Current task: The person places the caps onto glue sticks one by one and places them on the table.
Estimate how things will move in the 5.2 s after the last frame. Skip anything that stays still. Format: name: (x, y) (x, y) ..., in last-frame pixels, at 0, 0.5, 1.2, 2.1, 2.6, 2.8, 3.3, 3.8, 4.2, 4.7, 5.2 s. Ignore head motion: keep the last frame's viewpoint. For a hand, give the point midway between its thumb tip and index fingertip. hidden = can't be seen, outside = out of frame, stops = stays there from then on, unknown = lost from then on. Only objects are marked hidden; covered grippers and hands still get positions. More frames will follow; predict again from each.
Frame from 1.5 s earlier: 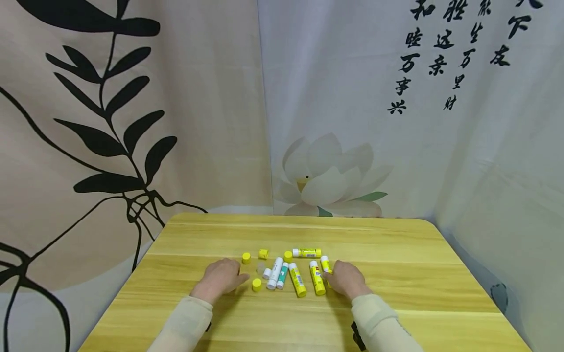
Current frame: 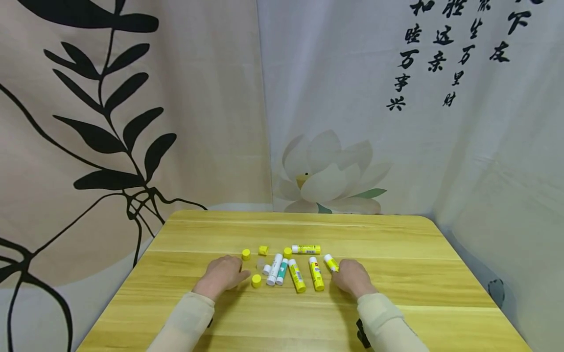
yellow glue stick cap: (256, 281) (256, 281) (256, 281) (258, 278) (259, 278) (259, 278) (258, 276) (261, 271) (266, 266) (277, 259) (284, 256)
left hand: (241, 274) (242, 274) (253, 271) (257, 279) (257, 282) (256, 282) (254, 279) (258, 273) (264, 266) (276, 258) (281, 254)
right hand: (336, 275) (341, 276) (342, 274) (340, 271) (339, 272) (339, 272) (338, 272) (335, 271) (332, 268) (329, 267) (325, 266)

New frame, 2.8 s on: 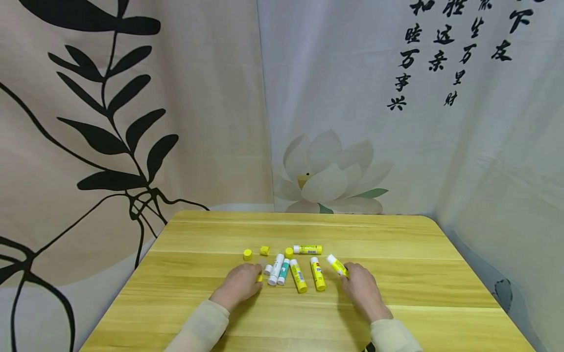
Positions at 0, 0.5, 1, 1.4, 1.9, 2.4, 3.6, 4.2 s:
yellow glue stick: (339, 267) (339, 268) (337, 267) (334, 264) (331, 262) (326, 262) (318, 265) (318, 267)
yellow glue stick cap: (260, 278) (259, 275) (262, 271) (268, 265) (278, 259) (285, 256) (299, 258) (302, 260)
left hand: (257, 282) (255, 279) (259, 273) (265, 265) (277, 258) (282, 254) (296, 257) (298, 259)
right hand: (340, 272) (339, 272) (337, 271) (333, 268) (330, 267) (326, 266) (318, 268) (317, 269)

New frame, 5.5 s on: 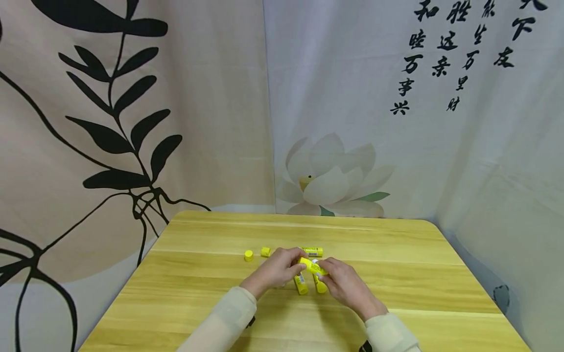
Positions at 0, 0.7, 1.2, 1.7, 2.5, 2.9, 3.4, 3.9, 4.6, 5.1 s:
yellow glue stick: (317, 269) (315, 270) (314, 270) (318, 269) (335, 263) (348, 262) (360, 262) (364, 258) (362, 251) (358, 253)
yellow glue stick cap: (306, 262) (304, 263) (303, 263) (308, 262) (328, 254) (341, 252) (354, 252) (362, 248) (361, 242) (356, 243)
left hand: (304, 263) (303, 263) (302, 262) (297, 265) (274, 269) (265, 269) (260, 267) (257, 268) stops
right hand: (313, 271) (312, 271) (312, 272) (318, 273) (334, 268) (348, 266) (360, 269) (362, 267) (359, 257) (354, 259)

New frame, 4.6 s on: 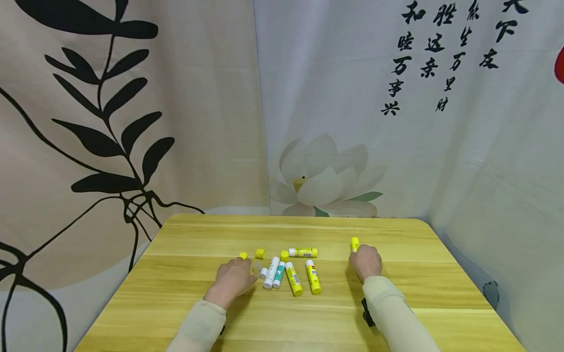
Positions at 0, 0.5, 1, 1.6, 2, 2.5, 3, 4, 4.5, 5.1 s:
left hand: (249, 270) (249, 271) (248, 273) (247, 272) (247, 271) (247, 272) (246, 271) (245, 274) (244, 276) (243, 279)
right hand: (353, 257) (349, 258) (348, 261) (348, 261) (348, 260) (348, 262) (348, 257) (335, 249) (324, 254) (315, 270)

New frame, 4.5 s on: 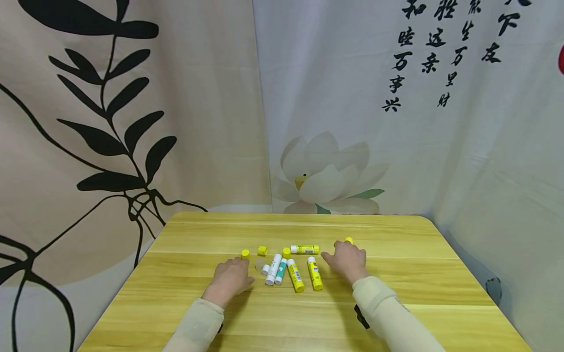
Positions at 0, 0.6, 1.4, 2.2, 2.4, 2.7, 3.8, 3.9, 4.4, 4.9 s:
left hand: (246, 273) (245, 276) (246, 277) (246, 278) (246, 278) (246, 277) (242, 275) (240, 274) (234, 266) (232, 260)
right hand: (326, 251) (316, 267) (309, 279) (309, 279) (311, 279) (312, 280) (314, 280) (314, 279) (315, 277) (316, 273)

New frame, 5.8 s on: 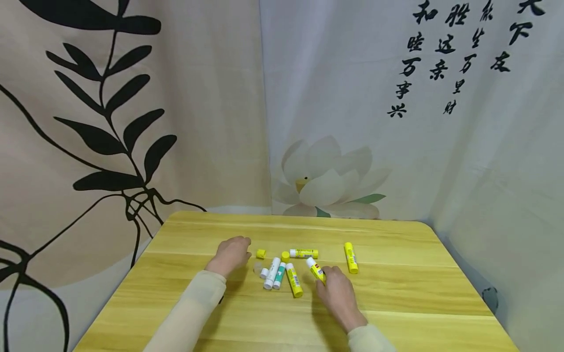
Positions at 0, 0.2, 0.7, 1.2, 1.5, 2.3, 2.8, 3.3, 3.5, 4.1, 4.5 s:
left hand: (246, 252) (249, 251) (254, 252) (257, 252) (256, 253) (258, 255) (258, 253) (259, 254) (259, 254) (266, 256) (270, 257)

